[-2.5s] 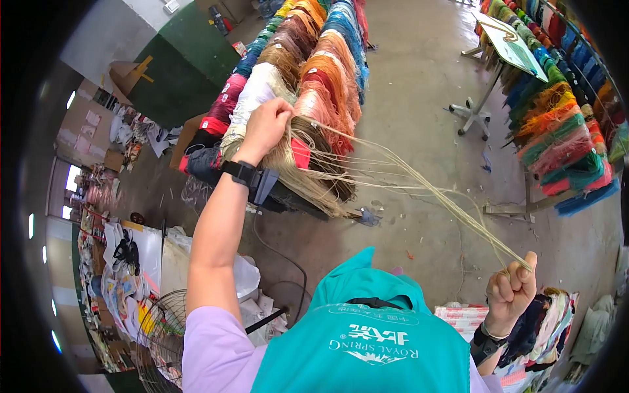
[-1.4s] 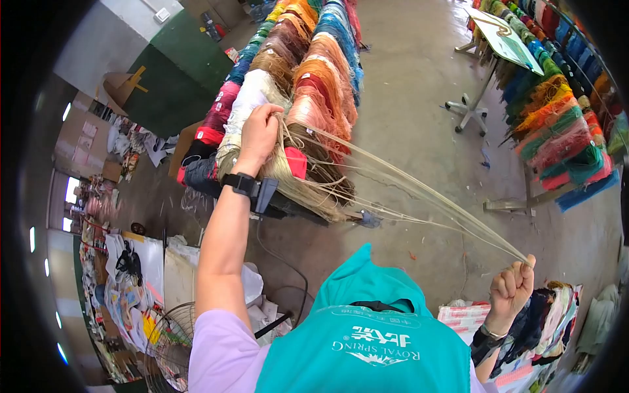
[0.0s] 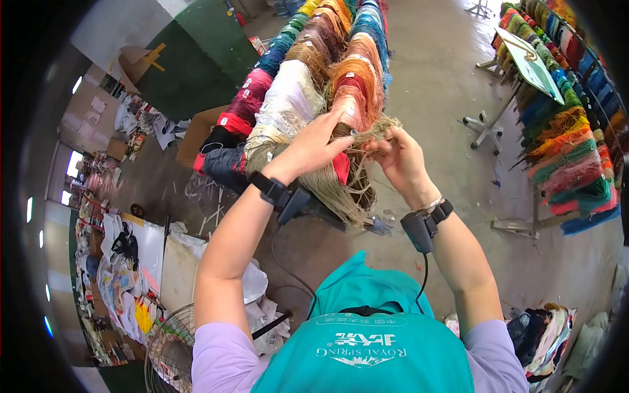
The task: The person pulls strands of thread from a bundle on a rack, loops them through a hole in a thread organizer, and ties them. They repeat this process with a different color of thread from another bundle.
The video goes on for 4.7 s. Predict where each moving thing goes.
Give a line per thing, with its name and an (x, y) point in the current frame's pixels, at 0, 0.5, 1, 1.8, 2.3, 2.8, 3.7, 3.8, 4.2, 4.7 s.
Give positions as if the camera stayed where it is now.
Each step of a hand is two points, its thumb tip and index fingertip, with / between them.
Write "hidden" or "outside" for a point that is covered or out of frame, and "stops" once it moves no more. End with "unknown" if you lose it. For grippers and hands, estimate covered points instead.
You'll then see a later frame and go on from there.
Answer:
beige thread strands: (377, 131) (479, 184) (542, 281) (600, 312) (592, 226) (571, 139) (549, 68) (545, 66) (549, 62) (566, 63)
left hand: (348, 138)/(343, 109) (336, 146)/(336, 118) (346, 142)/(354, 113) (392, 197)/(387, 211) (569, 245)/(564, 236) (569, 129)/(573, 135) (532, 45)/(530, 48) (521, 37)/(519, 39) (496, 39)/(498, 45) (477, 50)/(478, 54)
right hand: (392, 127)/(386, 129) (500, 190)/(501, 197) (581, 274)/(578, 280) unknown

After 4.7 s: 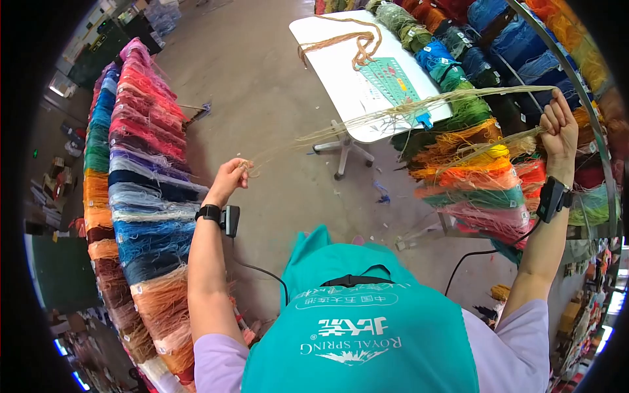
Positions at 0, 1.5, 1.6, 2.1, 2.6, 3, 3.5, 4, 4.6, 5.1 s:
beige thread strands: (462, 93) (560, 102) (565, 109) (553, 99) (488, 80) (459, 64) (469, 56) (473, 85) (434, 90) (436, 99)
left hand: (247, 164)/(253, 165) (454, 143)/(460, 110) (470, 146)/(476, 115) (440, 141)/(454, 137) (292, 178)/(302, 173) (245, 206)/(249, 202) (422, 117)/(427, 97) (349, 159)/(365, 153) (281, 189)/(287, 181) (285, 214)/(289, 218)

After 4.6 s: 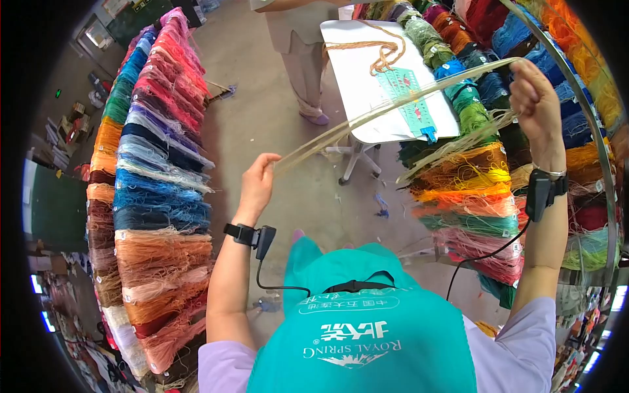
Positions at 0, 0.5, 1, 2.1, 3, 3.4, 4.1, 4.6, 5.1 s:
beige thread strands: (428, 89) (429, 99) (448, 108) (313, 127) (279, 155) (297, 163) (175, 192) (189, 147) (246, 145)
left hand: (272, 166)/(279, 160) (270, 191)/(274, 197) (296, 164)/(295, 143) (197, 93)/(207, 104) (112, 160)/(117, 159) (110, 201)/(115, 199) (145, 181)/(152, 186) (177, 143)/(184, 160) (111, 143)/(117, 148)
right hand: (520, 65)/(510, 65) (529, 64)/(520, 62) (478, 90)/(470, 101) (409, 167)/(403, 172) (439, 166)/(435, 168) (474, 146)/(470, 147) (485, 83)/(481, 78) (204, 146)/(198, 152) (386, 165)/(386, 173)

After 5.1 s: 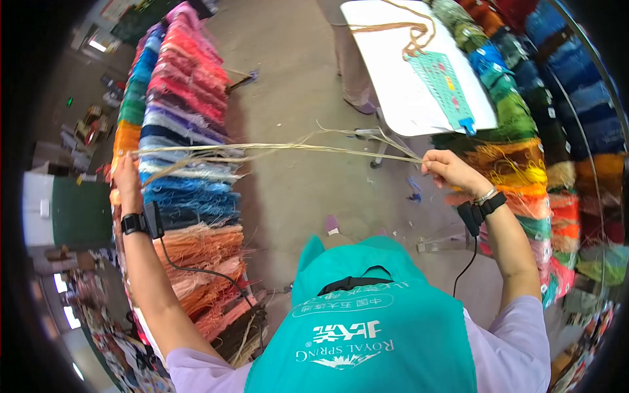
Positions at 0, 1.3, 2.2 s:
beige thread strands: (275, 146) (382, 135) (369, 190)
left hand: (128, 152)/(136, 157) (227, 101)/(226, 110) (266, 82)/(271, 91)
right hand: (426, 164)/(426, 171) (602, 261)/(602, 257) (535, 357)/(530, 361)

